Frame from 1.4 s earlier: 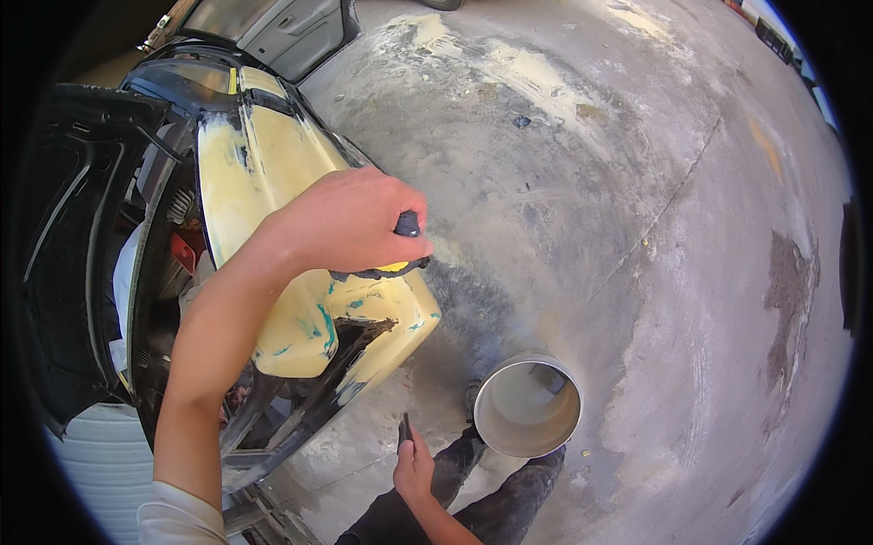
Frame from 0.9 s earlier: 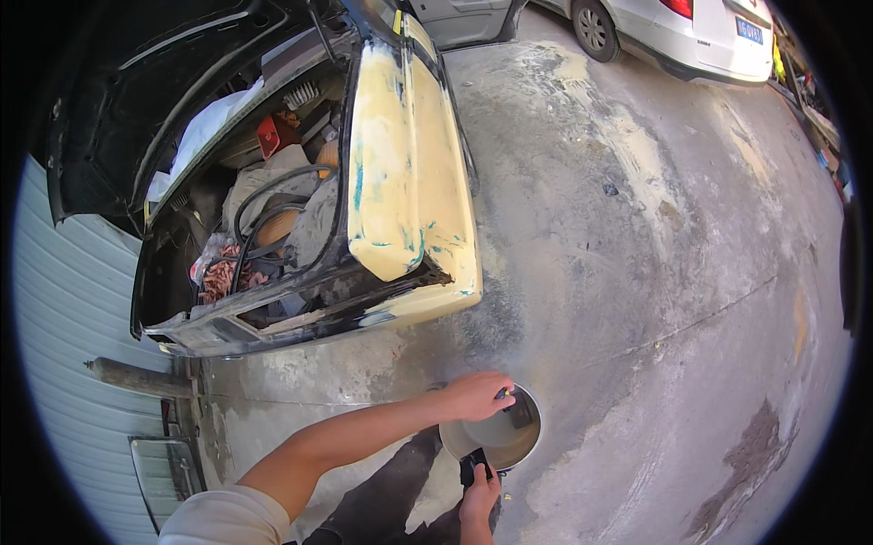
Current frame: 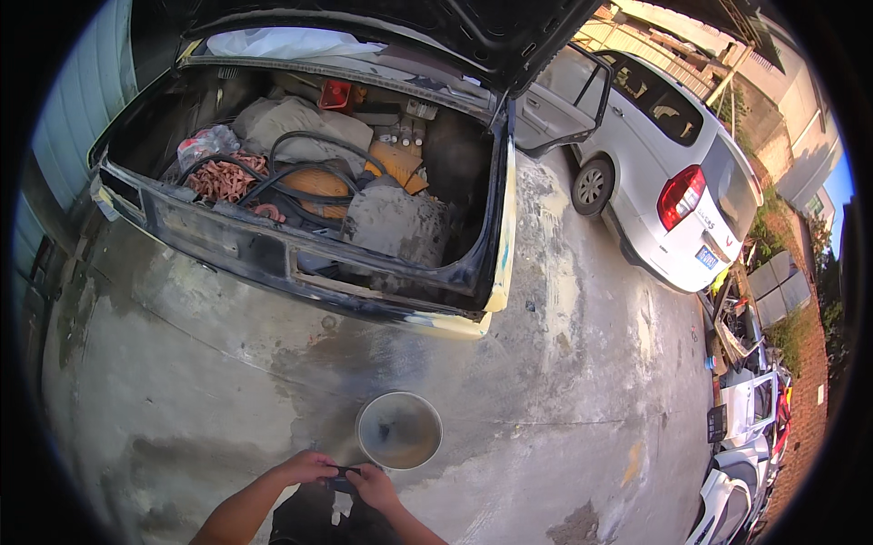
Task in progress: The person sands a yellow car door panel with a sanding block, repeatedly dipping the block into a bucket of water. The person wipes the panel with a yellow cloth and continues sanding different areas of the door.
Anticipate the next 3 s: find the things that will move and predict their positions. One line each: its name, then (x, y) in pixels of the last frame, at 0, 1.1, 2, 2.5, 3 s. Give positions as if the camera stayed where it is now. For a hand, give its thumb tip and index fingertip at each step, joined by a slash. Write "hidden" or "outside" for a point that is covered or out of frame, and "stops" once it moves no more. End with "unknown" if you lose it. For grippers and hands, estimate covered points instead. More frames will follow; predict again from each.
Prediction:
flat black rectangular sanding pad: (344, 477) (409, 508) (368, 479) (350, 482) (363, 488)
left hand: (335, 471)/(337, 469) (403, 512)/(397, 507) (411, 320)/(438, 323) (284, 282)/(310, 288) (368, 305)/(393, 310)
right hand: (347, 473)/(351, 471) (462, 510)/(455, 507) (374, 480)/(372, 480) (355, 482)/(354, 482) (369, 489)/(368, 488)

